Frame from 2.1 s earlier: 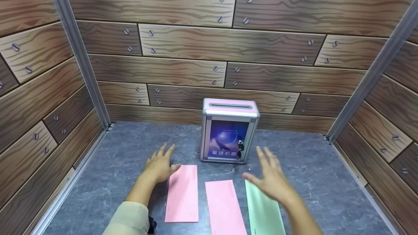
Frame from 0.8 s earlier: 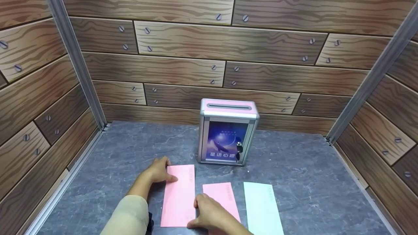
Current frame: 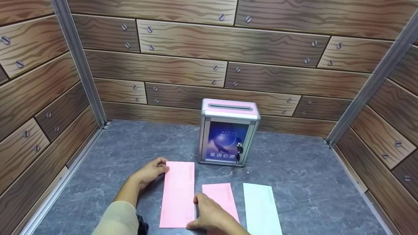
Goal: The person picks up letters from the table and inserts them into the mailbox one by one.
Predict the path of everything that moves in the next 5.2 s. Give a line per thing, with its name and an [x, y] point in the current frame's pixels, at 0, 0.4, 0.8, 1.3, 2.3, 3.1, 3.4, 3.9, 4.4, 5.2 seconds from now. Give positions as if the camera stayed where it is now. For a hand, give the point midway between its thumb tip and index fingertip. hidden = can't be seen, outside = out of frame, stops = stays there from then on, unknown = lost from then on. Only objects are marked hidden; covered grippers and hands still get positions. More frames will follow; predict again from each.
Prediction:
pink envelope: [178, 194] [181, 191] [183, 188] [191, 185] [209, 188] [217, 180] [219, 172] [222, 161] [227, 151] [232, 132]
left hand: [177, 168] [179, 166] [183, 161] [190, 156] [205, 159] [211, 151] [213, 145] [216, 137] [220, 128] [224, 112]
right hand: [197, 215] [199, 206] [204, 207] [210, 199] [229, 165] [238, 155] [241, 150] [245, 142] [250, 132] [257, 116]

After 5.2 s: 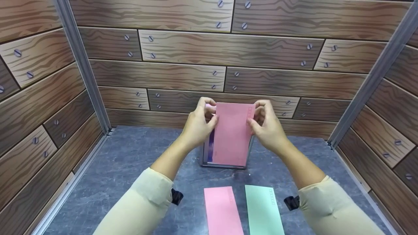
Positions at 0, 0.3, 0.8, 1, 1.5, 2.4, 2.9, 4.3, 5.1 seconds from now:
pink envelope: [232, 134] [234, 127] [237, 107] [238, 101] [239, 93] [234, 94] [233, 103] [231, 108] hidden
left hand: [223, 115] [224, 108] [226, 92] [226, 86] [228, 82] [224, 83] [224, 92] [223, 106] [223, 107]
right hand: [255, 118] [258, 110] [263, 94] [266, 89] [265, 85] [258, 86] [256, 93] [249, 107] [250, 109]

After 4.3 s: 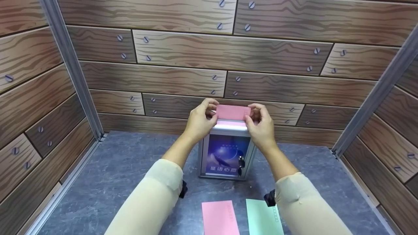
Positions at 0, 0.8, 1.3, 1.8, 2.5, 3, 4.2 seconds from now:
left hand: [223, 114] [223, 115] [214, 114] [199, 141] [209, 191] [212, 206] [216, 195]
right hand: [252, 115] [252, 117] [259, 119] [270, 156] [247, 210] outside [246, 231]

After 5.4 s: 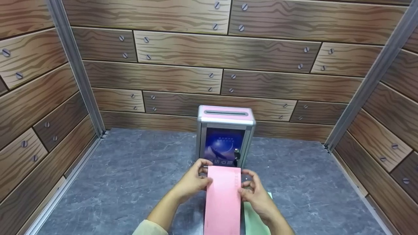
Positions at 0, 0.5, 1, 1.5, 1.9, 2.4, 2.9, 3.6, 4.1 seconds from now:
pink envelope: [223, 204] [225, 201] [226, 197] [225, 192] [225, 188] [226, 180] [227, 174] [229, 159] [231, 149]
left hand: [218, 174] [221, 172] [221, 170] [221, 167] [220, 163] [221, 156] [221, 151] [223, 138] [224, 130]
right hand: [245, 181] [246, 173] [246, 172] [245, 167] [245, 164] [246, 157] [247, 150] [249, 138] [252, 129]

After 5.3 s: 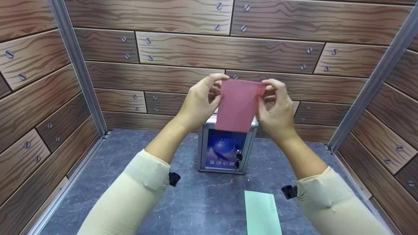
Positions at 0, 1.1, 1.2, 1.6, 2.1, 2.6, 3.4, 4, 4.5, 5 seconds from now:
pink envelope: [237, 107] [236, 94] [236, 92] [235, 92] [235, 97] [231, 107] [230, 111] [231, 112] hidden hidden
left hand: [231, 91] [230, 79] [230, 78] [229, 80] [228, 85] [225, 97] [224, 109] [223, 111] [223, 113] [218, 109]
right hand: [265, 93] [265, 81] [264, 81] [262, 81] [260, 85] [254, 97] [249, 109] [249, 111] [249, 114] [249, 115]

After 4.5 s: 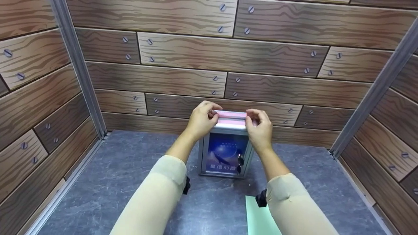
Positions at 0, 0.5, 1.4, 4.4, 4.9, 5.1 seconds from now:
light green envelope: [262, 222] [262, 222] [262, 222] [269, 227] [272, 224] [274, 223]
left hand: [225, 116] [219, 112] [201, 147] unknown
right hand: [252, 118] [252, 119] [284, 158] [281, 205] [288, 202] [289, 201]

